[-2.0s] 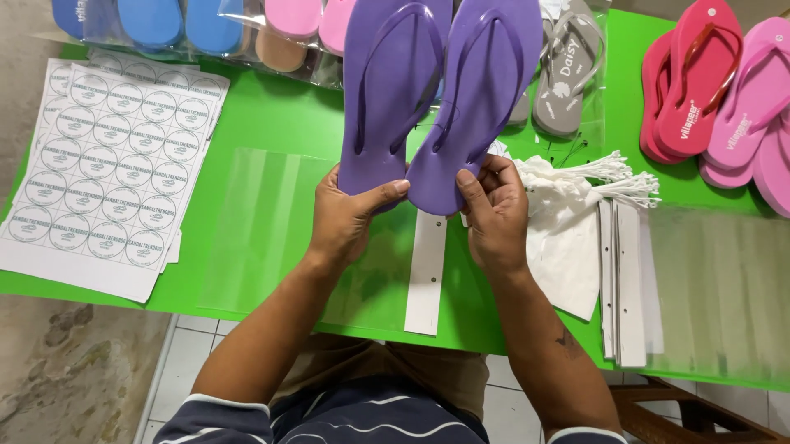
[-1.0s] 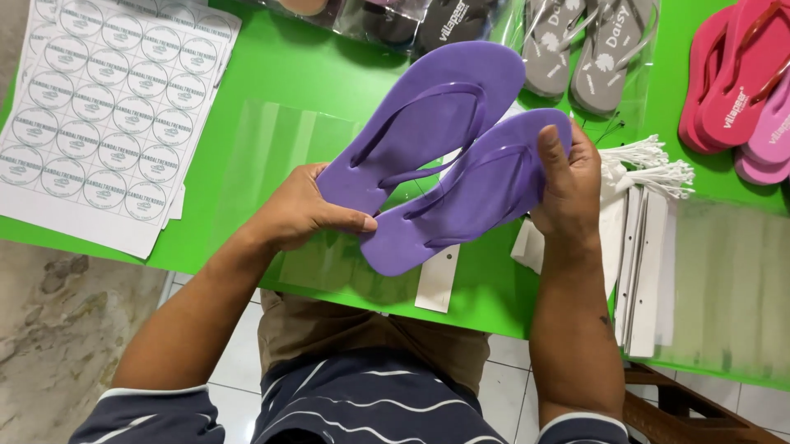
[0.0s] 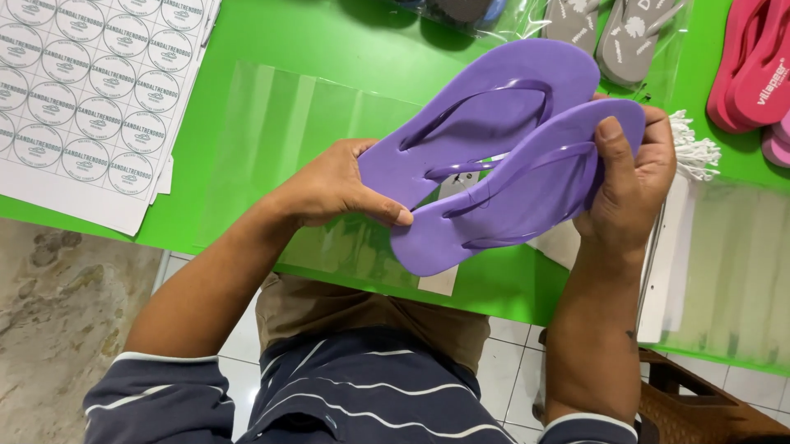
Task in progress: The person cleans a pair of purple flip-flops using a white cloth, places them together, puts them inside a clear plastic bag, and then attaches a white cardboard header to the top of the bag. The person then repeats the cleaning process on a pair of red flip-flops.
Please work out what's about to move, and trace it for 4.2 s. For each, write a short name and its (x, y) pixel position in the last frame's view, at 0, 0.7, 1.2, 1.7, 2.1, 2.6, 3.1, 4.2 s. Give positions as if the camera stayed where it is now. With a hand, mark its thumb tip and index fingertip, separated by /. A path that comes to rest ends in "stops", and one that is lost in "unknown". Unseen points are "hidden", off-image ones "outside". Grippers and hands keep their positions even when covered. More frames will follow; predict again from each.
purple flip-flop: (479, 121) (509, 150) (722, 145) (644, 184) (592, 171) (610, 179) (514, 163) (446, 128)
purple flip-flop: (518, 187) (520, 231) (690, 245) (616, 263) (572, 243) (586, 253) (506, 235) (402, 179)
clear plastic bag with white header: (315, 166) (315, 166) (339, 175) (350, 177) (333, 174) (356, 145) (378, 141) (415, 180)
left hand: (408, 221)/(414, 178) (414, 236)/(428, 193) (479, 222)/(488, 140) (443, 193)/(465, 122) (429, 177)/(439, 113) (456, 158)/(476, 85) (480, 168)/(525, 108) (494, 280)/(539, 247)
right hand: (610, 123)/(623, 117) (590, 160)/(615, 103) outside/(777, 254) (737, 249)/(779, 221) (671, 224)/(723, 194) (675, 242)/(763, 212) (558, 242)/(572, 207) (504, 245)/(491, 237)

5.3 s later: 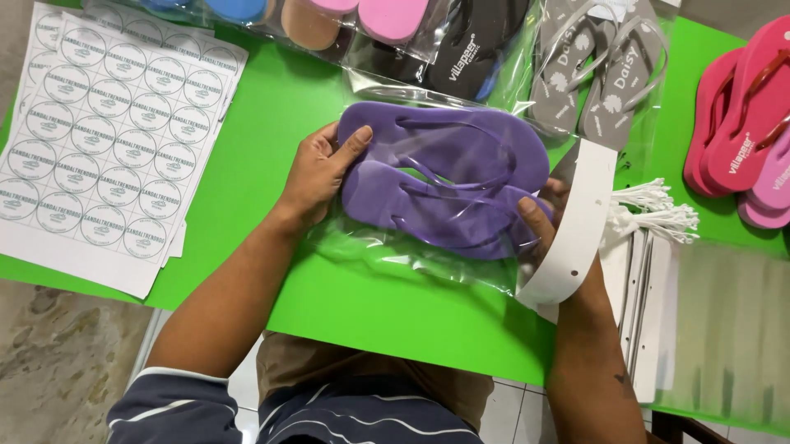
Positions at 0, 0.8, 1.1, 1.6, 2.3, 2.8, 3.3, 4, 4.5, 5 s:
purple flip-flop: (444, 146) (421, 163) (419, 165) (418, 169) (417, 167) (411, 164) (385, 158) (397, 167) (383, 162) (383, 162)
purple flip-flop: (442, 212) (424, 239) (414, 239) (405, 245) (405, 240) (401, 239) (364, 230) (353, 236) stops
clear plastic bag with white header: (463, 191) (435, 207) (432, 206) (433, 208) (431, 209) (428, 206) (395, 199) (392, 210) (401, 211) (403, 212)
left hand: (379, 122)/(375, 135) (337, 151)/(328, 141) (334, 152)/(324, 142) (330, 151)/(318, 142) (313, 142)/(313, 137) (327, 146)/(320, 141) (300, 131)/(279, 99) (365, 134)/(347, 89) (524, 156)/(537, 146) (520, 155)/(541, 154)
right hand: (514, 198)/(532, 175) (501, 246)/(506, 204) (495, 276)/(488, 214) (493, 284)/(487, 230) (496, 228)/(509, 221) (528, 208)/(504, 203) (461, 265)/(468, 214) (496, 220)/(503, 245) (515, 209)/(520, 257) (520, 213)/(519, 252)

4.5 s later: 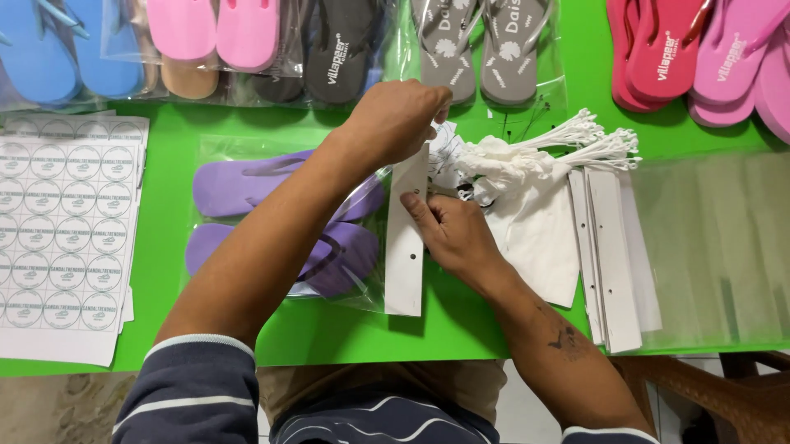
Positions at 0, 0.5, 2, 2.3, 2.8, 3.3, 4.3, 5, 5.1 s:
clear plastic bag with white header: (315, 224) (316, 224) (305, 223) (305, 223) (305, 223) (305, 223) (297, 216) (305, 220) (303, 220)
small round-logo paper label: hidden hidden (472, 106) (468, 150) (454, 167) (448, 168) hidden (364, 229) (360, 227)
left hand: (424, 134)/(432, 121) (428, 133)/(447, 126) (465, 88)/(465, 107) (455, 135)/(456, 140) (433, 172)/(430, 170) (420, 173)/(413, 163) (424, 272)/(402, 286) (436, 284)/(407, 307) (437, 286)/(409, 308)
right hand: (408, 193)/(436, 237) (409, 196)/(435, 232) (446, 169)/(459, 197) (488, 150)/(492, 144) (477, 150)/(480, 154) (456, 171)/(458, 177) (424, 206)/(419, 218) (387, 228)/(393, 240) (384, 228)/(391, 242)

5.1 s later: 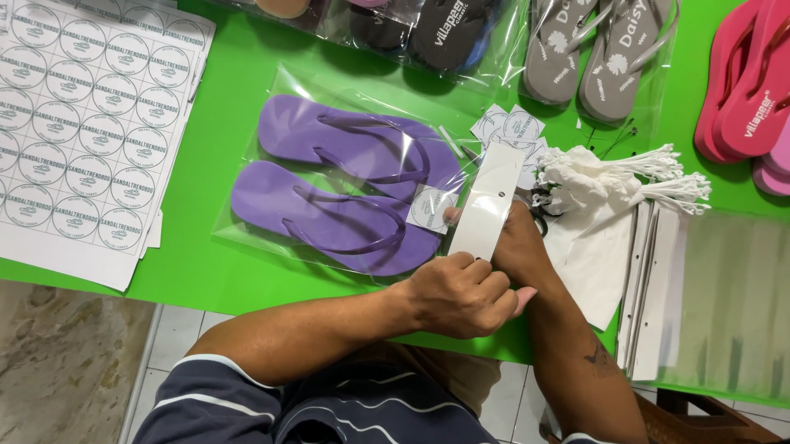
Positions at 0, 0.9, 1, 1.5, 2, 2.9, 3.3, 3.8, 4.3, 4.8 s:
purple flip-flop: (358, 146) (358, 146) (358, 146) (340, 211) (372, 254) (393, 229) (399, 226) (402, 231) (373, 189) (340, 152)
purple flip-flop: (333, 222) (333, 222) (333, 222) (378, 273) (447, 273) (468, 259) (475, 258) (478, 259) (462, 178) (430, 102)
clear plastic bag with white header: (368, 185) (374, 192) (377, 190) (382, 227) (416, 240) (437, 226) (443, 224) (446, 227) (411, 153) (363, 111)
small round-logo paper label: (433, 208) (434, 200) (434, 200) (428, 192) (431, 190) (447, 167) (453, 162) (457, 165) (400, 99) (323, 39)
left hand: (530, 292)/(487, 305) (490, 138)/(487, 107) (475, 126)/(459, 112) (400, 116)/(387, 124) (388, 134)/(371, 128) (407, 113)/(407, 123) (401, 117)/(409, 127) (398, 121)/(413, 113) (311, 66)/(328, 71) (222, 50)/(237, 70)
right hand: (460, 215)/(461, 231) (499, 191)/(507, 202) (500, 191)/(512, 193) (564, 161)/(536, 154) (524, 171)/(537, 154) (512, 165)/(525, 154) (549, 153)/(531, 159) (563, 154)/(543, 157) (537, 195)/(489, 182) (450, 214)/(439, 216)

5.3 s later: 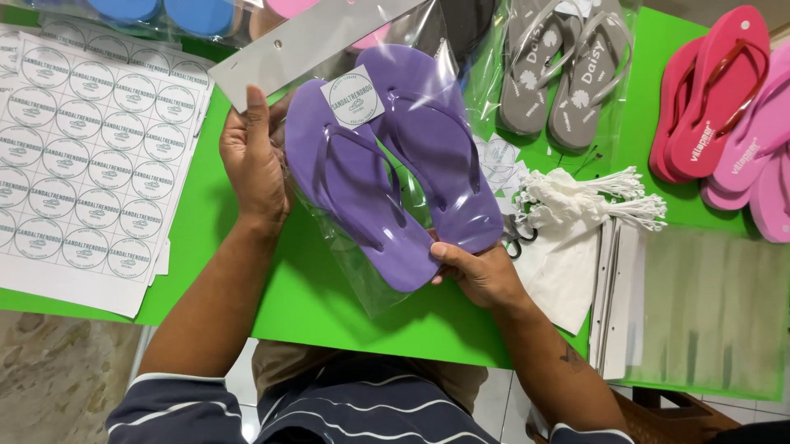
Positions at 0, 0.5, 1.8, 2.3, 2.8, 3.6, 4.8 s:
purple flip-flop: (355, 187) (561, 69) (543, 61) stops
purple flip-flop: (434, 148) (648, 79) (605, 67) stops
clear plastic bag with white header: (377, 142) (603, 76) (563, 72) stops
small round-logo paper label: (353, 97) hidden outside hidden hidden hidden hidden
red flip-flop: (664, 111) (664, 111) (664, 111) (664, 111) (664, 111) (664, 111) (670, 85)
left hand: (247, 97)/(265, 110) (377, 136)/(371, 148) (365, 128)/(361, 139) (327, 101)/(329, 112) (331, 103)/(333, 115) (435, 168)/(429, 177) (456, 159)/(444, 167)
right hand: (434, 248)/(431, 242) (579, 153)/(570, 159) (503, 136)/(545, 102) (375, 220)/(404, 152) (389, 272)/(413, 199) (474, 219)/(478, 200) (663, 133)/(717, 134)

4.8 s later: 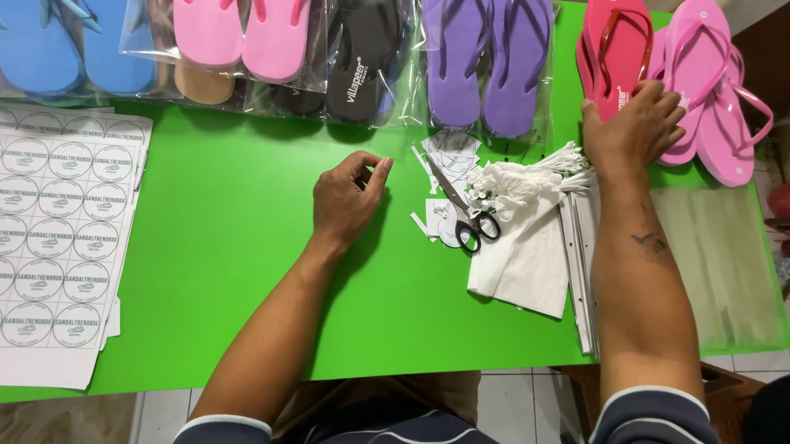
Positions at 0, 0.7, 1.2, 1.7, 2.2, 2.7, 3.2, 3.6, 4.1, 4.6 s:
red flip-flop: (583, 62) (611, 64) (352, 160) (356, 160) (358, 163) (341, 162) (356, 157) (368, 169) (377, 177) (390, 199)
red flip-flop: (620, 52) (649, 44) (441, 91) (496, 97) stops
crumpled white cloth: (512, 185) (512, 185) (512, 185) (512, 185) (540, 158) (382, 295) (429, 189) (418, 155) (507, 111) (396, 142)
left hand: (389, 164)/(381, 175) (389, 162)/(384, 174) (347, 146)/(348, 147) (287, 138)/(345, 112) (299, 136)/(349, 117) (269, 131)/(321, 111) (303, 137)/(332, 132) (337, 144)/(369, 138) (373, 173)/(401, 169) (408, 210)/(410, 203)
right hand: (588, 105)/(636, 95) (604, 83)/(634, 81) (430, 175)/(475, 134) (521, 157)/(542, 127) (568, 154)/(568, 150) (388, 296)/(390, 263) (416, 174)/(420, 182) (376, 155)/(395, 158) (466, 96)/(472, 85) (397, 151)/(391, 123)

